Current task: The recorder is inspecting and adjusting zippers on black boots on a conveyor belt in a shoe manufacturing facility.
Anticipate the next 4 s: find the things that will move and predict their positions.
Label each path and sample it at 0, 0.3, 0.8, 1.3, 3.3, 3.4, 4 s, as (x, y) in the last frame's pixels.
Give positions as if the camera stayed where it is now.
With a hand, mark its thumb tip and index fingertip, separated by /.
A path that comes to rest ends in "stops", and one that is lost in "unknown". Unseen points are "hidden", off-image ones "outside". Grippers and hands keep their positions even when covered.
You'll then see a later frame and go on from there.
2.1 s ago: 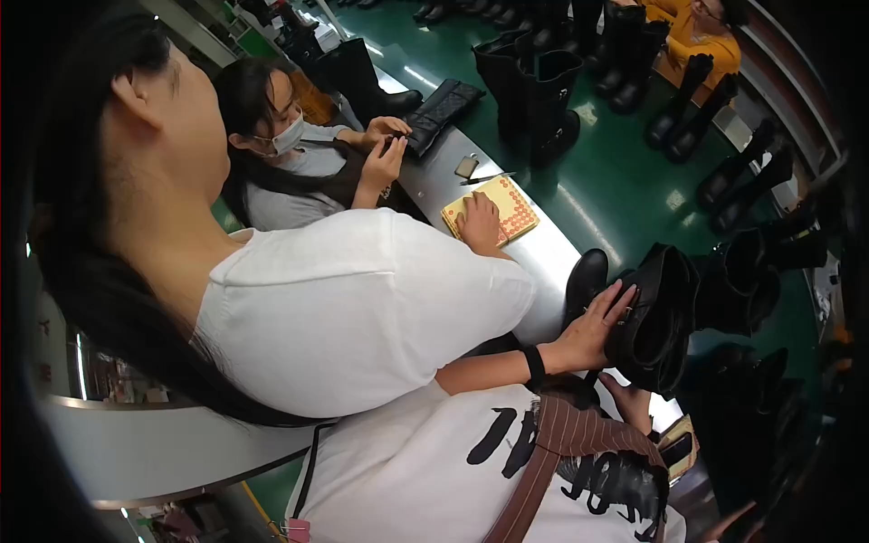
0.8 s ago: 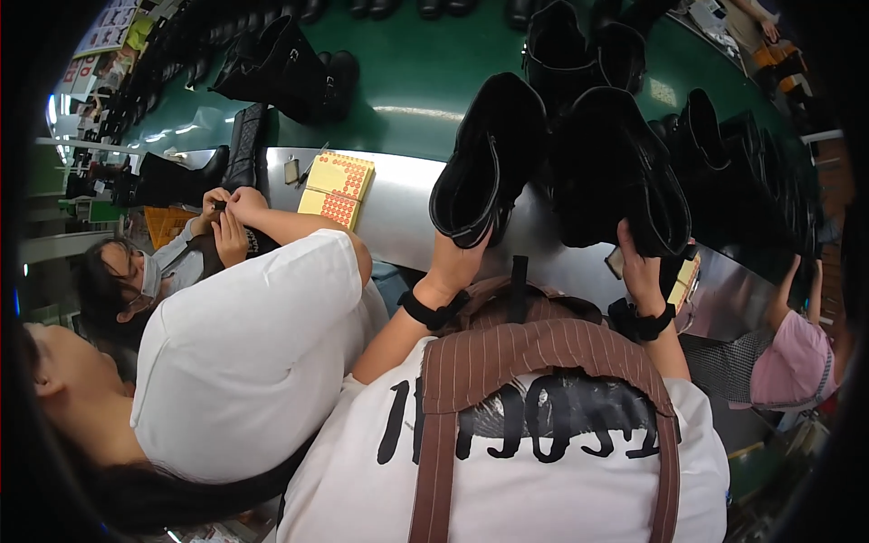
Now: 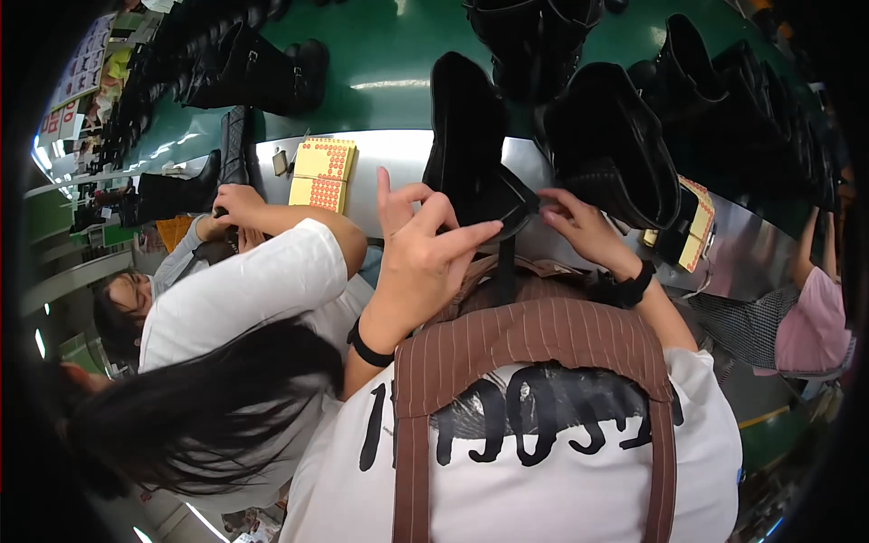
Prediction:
black quilted tall boot: (471, 147) (467, 166) (441, 162) (424, 159) (416, 163) stops
black quilted tall boot: (608, 147) (608, 147) (608, 147) (608, 147) (611, 170) (612, 170) (620, 169)
left hand: (471, 237)/(491, 220) (457, 264)/(478, 254) (438, 254)/(363, 213) (461, 209)/(451, 198) (569, 201)/(566, 216) (573, 200)/(570, 216) (596, 210)/(592, 232)
right hand: (550, 216)/(542, 195) (515, 204)/(501, 176) (503, 207)/(499, 188) (488, 193)/(493, 188) (572, 216)/(579, 196) (571, 216)/(579, 195) (569, 216)/(579, 188)

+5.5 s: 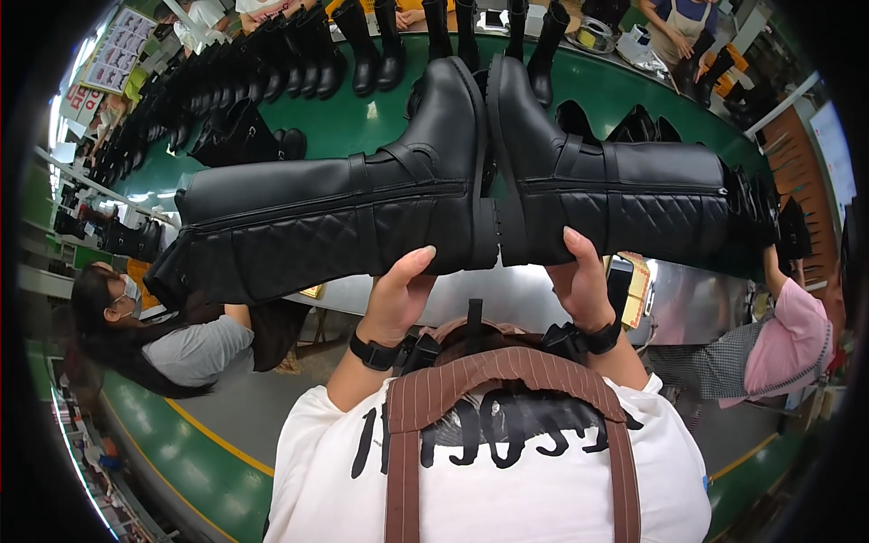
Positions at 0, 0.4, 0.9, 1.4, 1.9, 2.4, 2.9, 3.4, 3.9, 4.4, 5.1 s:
black quilted tall boot: (350, 210) (322, 243) (323, 245) (487, 132) (377, 102) (375, 106) (377, 126) (375, 126) (374, 109) (162, 199) (541, 120)
black quilted tall boot: (597, 187) (615, 202) (431, 266) (586, 207) (488, 77) (484, 79) (490, 93) (485, 98) (489, 78) (303, 207) (592, 195)
left hand: (422, 253)/(442, 231) (441, 260)/(433, 235) (439, 265)/(421, 209) (388, 202)/(427, 188) (346, 214)/(384, 185) (345, 219)/(380, 191) (342, 221)/(378, 194) (342, 222)/(377, 194) (344, 224)/(372, 196) (347, 247)/(377, 225) (454, 212)/(491, 211)
right hand: (569, 233)/(537, 218) (502, 264)/(500, 228) (487, 175)/(475, 148) (550, 176)/(504, 171) (556, 178)/(509, 167) (541, 172)/(499, 165) (541, 172)/(499, 165) (539, 168)/(495, 164) (538, 177)/(495, 169) (467, 259)/(519, 44) (653, 106)/(645, 23)

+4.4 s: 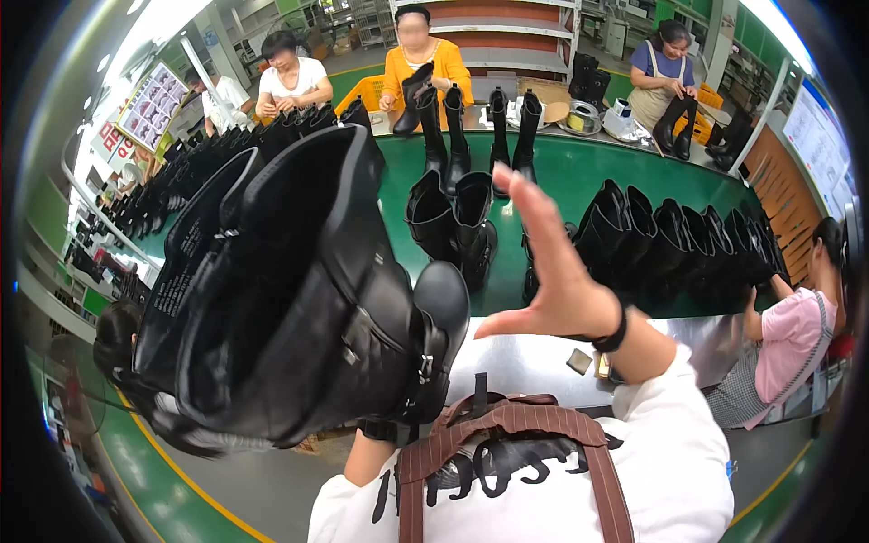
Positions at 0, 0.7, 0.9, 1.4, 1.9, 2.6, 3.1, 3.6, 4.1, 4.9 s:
black quilted tall boot: (197, 271) (537, 217) (567, 171) (610, 99) (598, 171) (581, 153) stops
black quilted tall boot: (326, 299) (583, 276) (585, 207) (576, 100) (570, 168) (553, 144) stops
black quilted tall boot: (588, 228) (588, 228) (588, 228) (588, 228) (588, 228) (588, 228) (588, 228) (588, 228) (588, 228) (554, 210)
left hand: (374, 336)/(399, 317) (466, 304)/(497, 301) (475, 300)/(494, 312) (434, 333)/(439, 338) (435, 334)/(443, 340) (434, 327)/(443, 332) (438, 333)/(442, 331) (438, 335)/(440, 331) (437, 337)/(439, 334) (436, 351)/(437, 348)
right hand: (479, 339)/(507, 179) (611, 200)/(601, 131) unknown

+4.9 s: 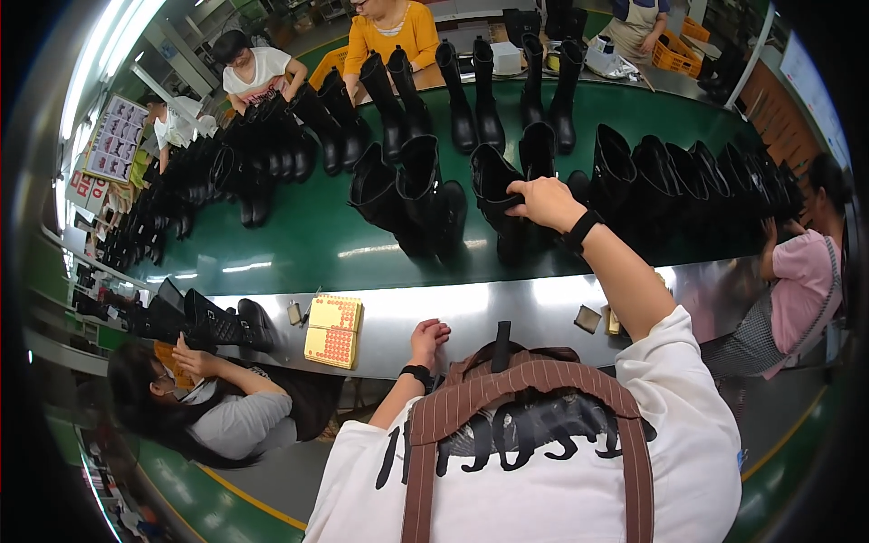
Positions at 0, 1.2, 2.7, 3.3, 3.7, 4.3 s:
black quilted tall boot: (500, 197) (436, 289) (440, 298) (458, 256) (462, 198) (450, 242)
black quilted tall boot: (539, 163) (569, 261) (554, 277) (545, 257) (518, 184) (501, 183)
left hand: (436, 325)/(437, 321) (459, 317)/(451, 305) (475, 334)/(471, 315) (476, 307)/(478, 294) (491, 248)/(491, 235) (471, 296)/(468, 285)
right hand: (510, 211)/(518, 193) (570, 298)/(559, 266) (565, 318)/(563, 300) (546, 289)/(530, 272) (521, 229)/(506, 214) (566, 75)/(583, 66)

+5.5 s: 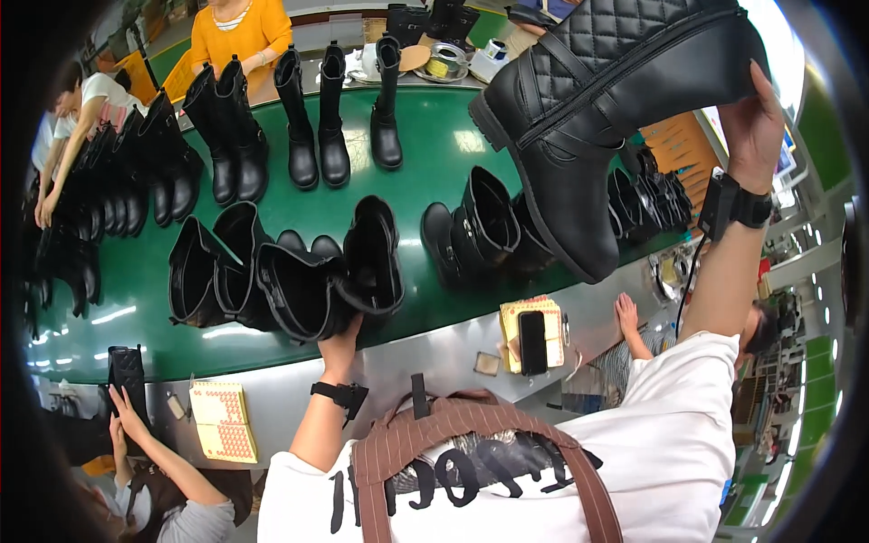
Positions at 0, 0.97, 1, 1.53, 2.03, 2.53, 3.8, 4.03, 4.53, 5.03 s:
black quilted tall boot: (604, 109) (539, 281) (545, 282) (588, 302) (588, 303) (582, 310) (564, 283) (571, 274) (612, 148) (445, 78)
small metal thread snips: hidden (569, 324) (567, 322) (563, 318) (614, 352) (595, 354) (569, 299) (581, 314) (581, 314) hidden
left hand: (357, 320)/(343, 312) (463, 315)/(488, 294) (467, 317)/(489, 296) (532, 338)/(524, 310) (544, 329)/(536, 314) (537, 341)/(526, 319) (487, 340)/(498, 321) (490, 338)/(497, 316) (488, 325)/(503, 306) (353, 392)/(336, 397)
right hand: (758, 79)/(739, 47) (572, 322)/(577, 320) (570, 324)/(576, 321) (562, 324)/(568, 319) (608, 347)/(615, 332) (590, 357)/(602, 344) (570, 295)/(575, 281) (668, 271)/(649, 245) (708, 49)/(692, 21) (454, 51)/(454, 47)

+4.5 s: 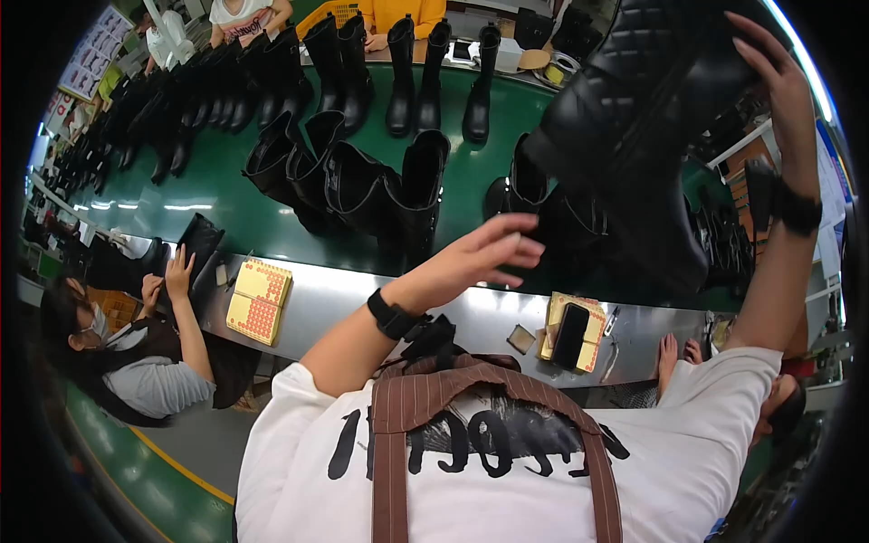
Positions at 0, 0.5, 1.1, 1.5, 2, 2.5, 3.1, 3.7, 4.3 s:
black quilted tall boot: (645, 122) (545, 71) (509, 93) (505, 83) stops
brown padded stool: hidden hidden hidden hidden hidden (377, 470) (384, 460) (384, 425) hidden
left hand: (503, 243)/(526, 244) (380, 318)/(364, 317) (387, 321)/(364, 315) (386, 317)/(364, 309) (422, 360)/(430, 352) (432, 392)/(441, 393) (422, 436)/(416, 428) (406, 333)/(399, 328) (393, 338)/(386, 333)
right hand: (736, 43)/(725, 20) (556, 49)/(557, 46) (513, 88)/(509, 78) (535, 69)/(529, 67) (474, 347)/(467, 345) (483, 360)/(478, 356) (479, 369)/(478, 361) (487, 370)/(495, 369) (486, 383)/(482, 380)

